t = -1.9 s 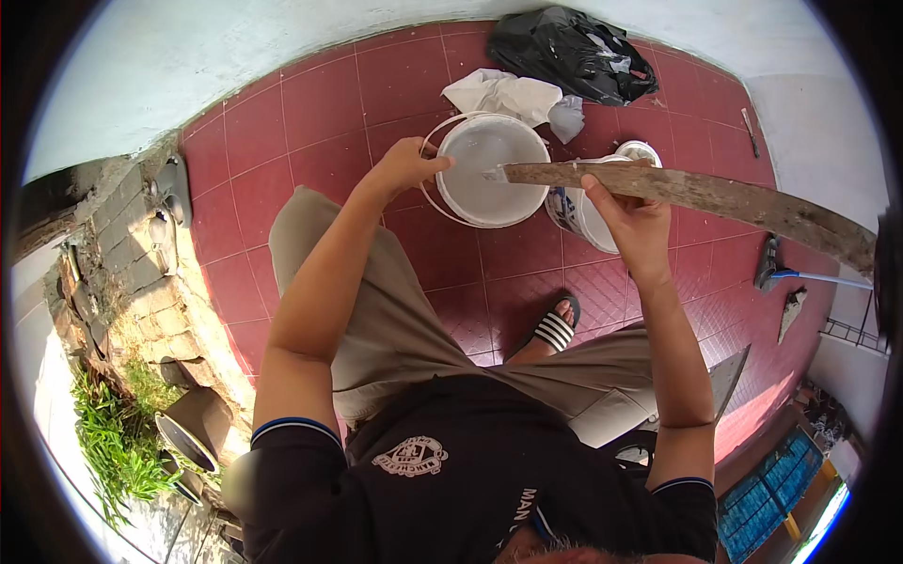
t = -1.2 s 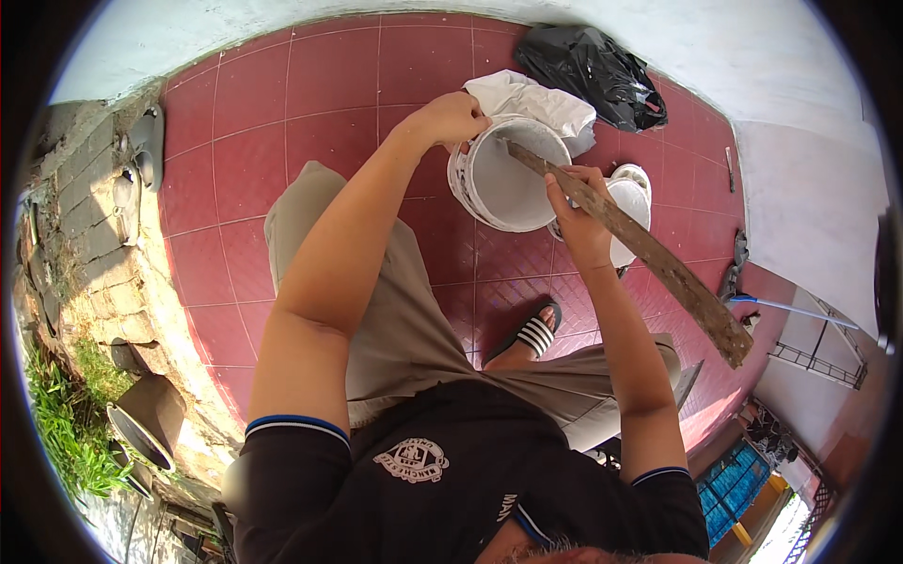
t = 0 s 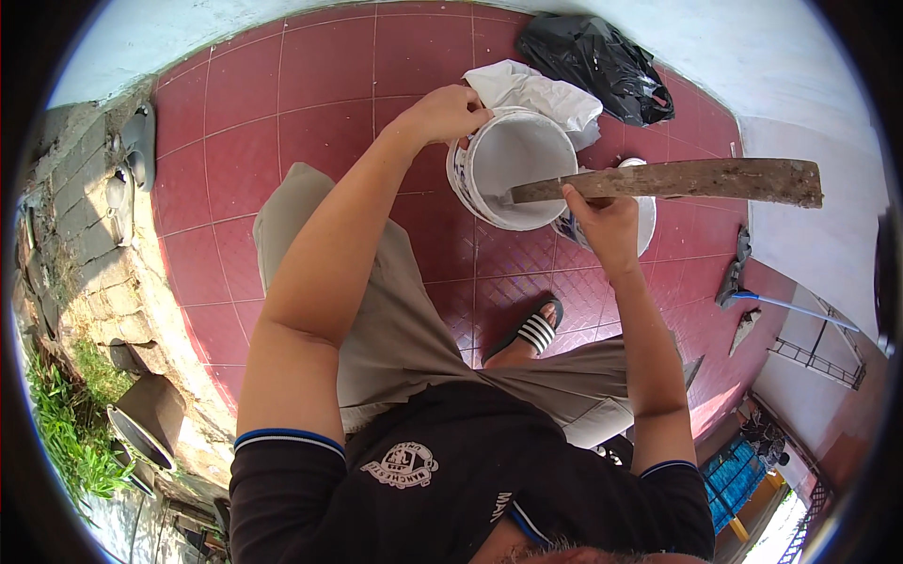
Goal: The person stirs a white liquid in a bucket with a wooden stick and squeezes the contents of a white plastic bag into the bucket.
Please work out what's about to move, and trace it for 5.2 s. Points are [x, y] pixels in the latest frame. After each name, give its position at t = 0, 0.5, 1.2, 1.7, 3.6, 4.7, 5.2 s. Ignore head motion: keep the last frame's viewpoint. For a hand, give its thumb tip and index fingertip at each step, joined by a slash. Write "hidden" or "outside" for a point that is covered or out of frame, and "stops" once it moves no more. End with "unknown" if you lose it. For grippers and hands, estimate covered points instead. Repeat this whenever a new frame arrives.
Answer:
long wooden stick: [652, 179] [652, 186] [630, 204] [632, 204] [650, 192] [666, 119] [649, 145]
right hand: [560, 188]/[570, 187] [569, 178]/[578, 177] [546, 178]/[557, 174] [546, 180]/[555, 175] [566, 166]/[577, 163] [588, 124]/[598, 125] [560, 167]/[564, 158]

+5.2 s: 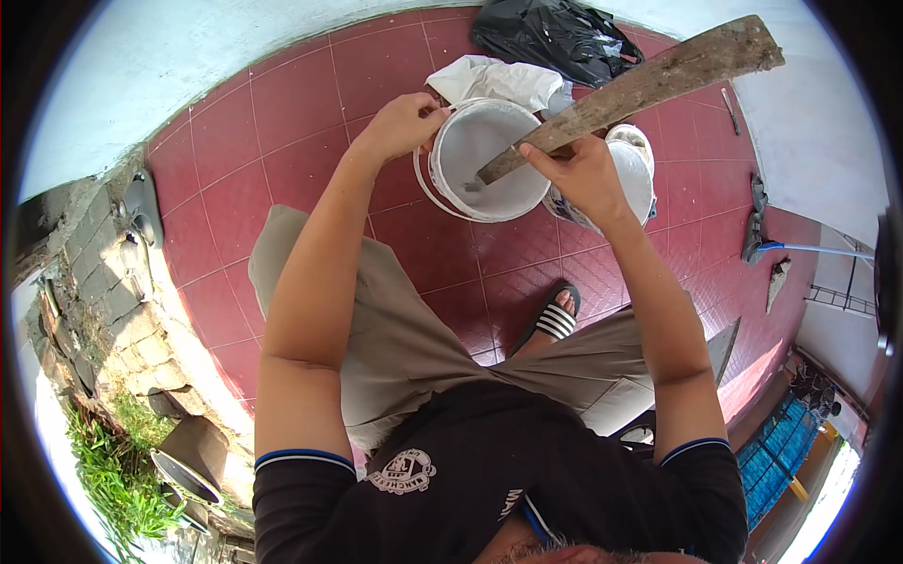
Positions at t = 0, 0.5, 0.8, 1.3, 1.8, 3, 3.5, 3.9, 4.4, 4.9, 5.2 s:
long wooden stick: [614, 102] [605, 98] [629, 142] [620, 144] [618, 158] [634, 147] [626, 148] [649, 123] [681, 145] [713, 119] [732, 161]
white bucket with handle: [490, 159] [479, 161] [483, 159] [484, 159] [480, 160] [473, 158] [476, 161] [494, 162] [501, 162] [534, 160] [566, 161]
right hand: [525, 147]/[530, 137] [533, 150]/[537, 140] [524, 140]/[531, 127] [520, 142]/[528, 136] [514, 147]/[522, 133] [536, 133]/[544, 127] [523, 133]/[532, 129] [542, 135]/[546, 129] [570, 127]/[574, 119] [659, 104]/[655, 103] [753, 168]/[740, 163]

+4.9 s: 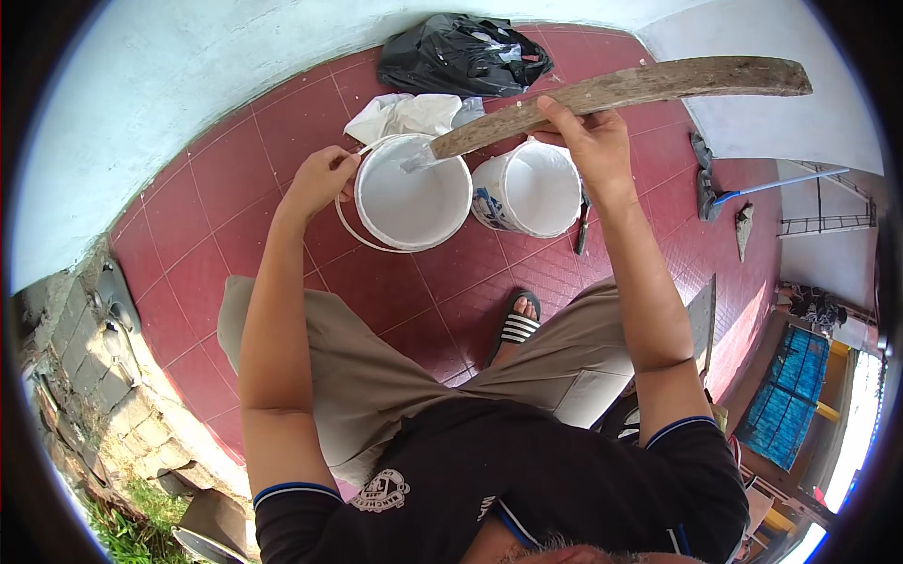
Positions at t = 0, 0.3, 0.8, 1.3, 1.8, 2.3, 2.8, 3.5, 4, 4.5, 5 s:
long wooden stick: [600, 93] [704, 130] [636, 199] [608, 200] [574, 244] stops
white bucket with handle: [413, 192] [436, 186] [456, 182] [460, 182] [462, 176] [422, 188] [375, 210] stops
white plastic bag: [406, 116] [406, 116] [406, 116] [406, 116] [406, 116] [406, 116] [405, 113] [384, 66] [471, 71] [485, 214] [466, 249]
left hand: [356, 153]/[356, 163] [354, 156]/[352, 167] [337, 166]/[336, 172] [343, 161]/[336, 167] [356, 160]/[341, 164] [356, 162]/[337, 161] [342, 166]/[329, 165] [352, 132]/[316, 114] [442, 198]/[365, 72] [500, 268]/[506, 234] [470, 275]/[481, 267]
right hand: [546, 96]/[546, 96] [672, 127]/[658, 127] [617, 218]/[606, 217] [598, 224]/[585, 221] [627, 208]/[616, 211] [454, 140]/[456, 134] [438, 112]/[444, 115] [413, 12]/[422, 21] [554, 48]/outside [489, 155]/[471, 145] [456, 182]/[450, 164]

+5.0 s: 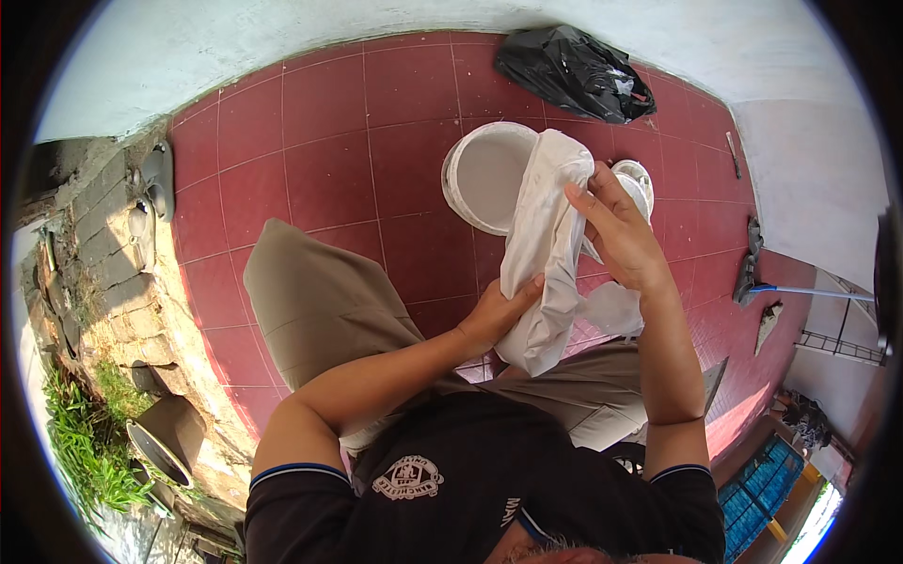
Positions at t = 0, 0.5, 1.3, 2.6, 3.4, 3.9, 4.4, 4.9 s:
white plastic bag: [545, 247] [534, 253] [533, 251] [536, 229] [536, 232] [537, 228] [538, 221] [538, 217]
left hand: [539, 273]/[544, 270] [546, 276]/[548, 266] [547, 284]/[545, 279] [562, 275]/[546, 288] stops
right hand: [568, 182]/[561, 165] [535, 222]/[544, 196] [511, 260]/[526, 220] [533, 241]/[538, 211] [532, 240]/[539, 209] [534, 239]/[538, 204] [526, 229]/[534, 199] [532, 224]/[539, 195]

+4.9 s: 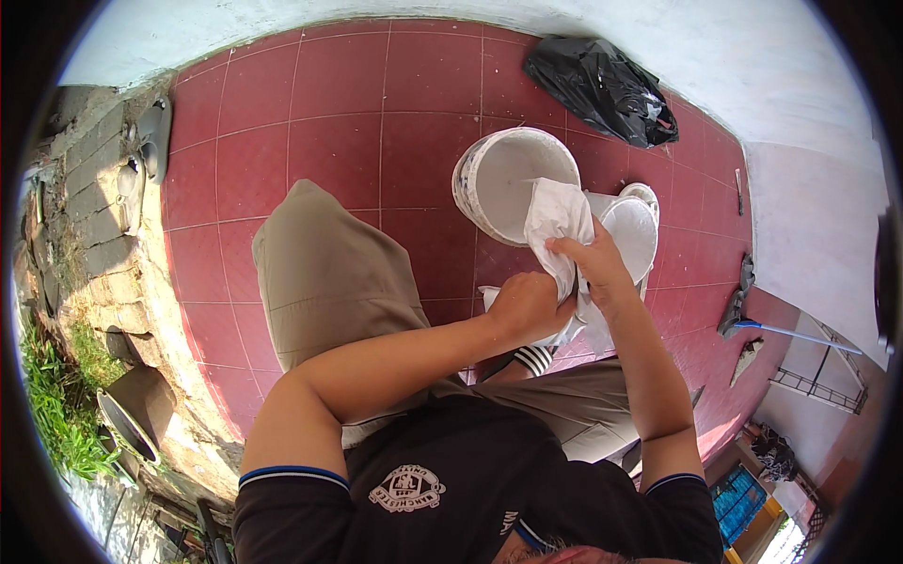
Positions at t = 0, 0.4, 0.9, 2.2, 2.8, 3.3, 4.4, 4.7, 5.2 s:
left hand: [571, 296]/[548, 301] [572, 298]/[551, 300] [571, 298]/[550, 299] [571, 298]/[549, 298] [569, 297]/[548, 298] [570, 299]/[549, 299] [569, 298]/[548, 297] [570, 296]/[549, 293] [569, 285]/[542, 256]
right hand: [550, 239]/[558, 209] [551, 237]/[560, 209] [549, 223]/[560, 206] [555, 224]/[561, 200] [556, 226]/[558, 205] [567, 199]/[563, 204] [563, 211]/[559, 209] [578, 201]/[562, 198] [564, 207]/[553, 204]

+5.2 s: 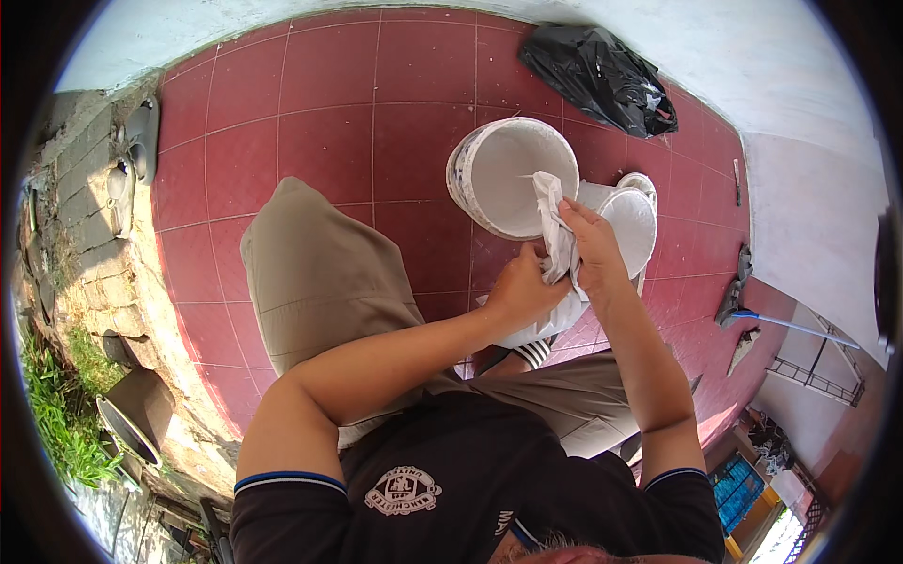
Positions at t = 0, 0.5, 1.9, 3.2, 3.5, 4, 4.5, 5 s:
white plastic bag: [556, 240] [557, 239] [552, 241] [555, 246] [556, 243] [558, 245] [560, 252] [553, 264]
left hand: [568, 279]/[540, 248] [567, 276]/[554, 259] [561, 278]/[554, 285] [562, 282]/[553, 282] [564, 286]/[554, 288] [562, 286]/[553, 285] [566, 285]/[559, 289] [565, 280]/[560, 282]
right hand: [563, 199]/[552, 196] [563, 192]/[542, 203] [546, 208]/[537, 220] [557, 199]/[539, 208] [558, 193]/[537, 206] [557, 196]/[541, 203] [555, 189]/[533, 211] [562, 185]/[550, 217]

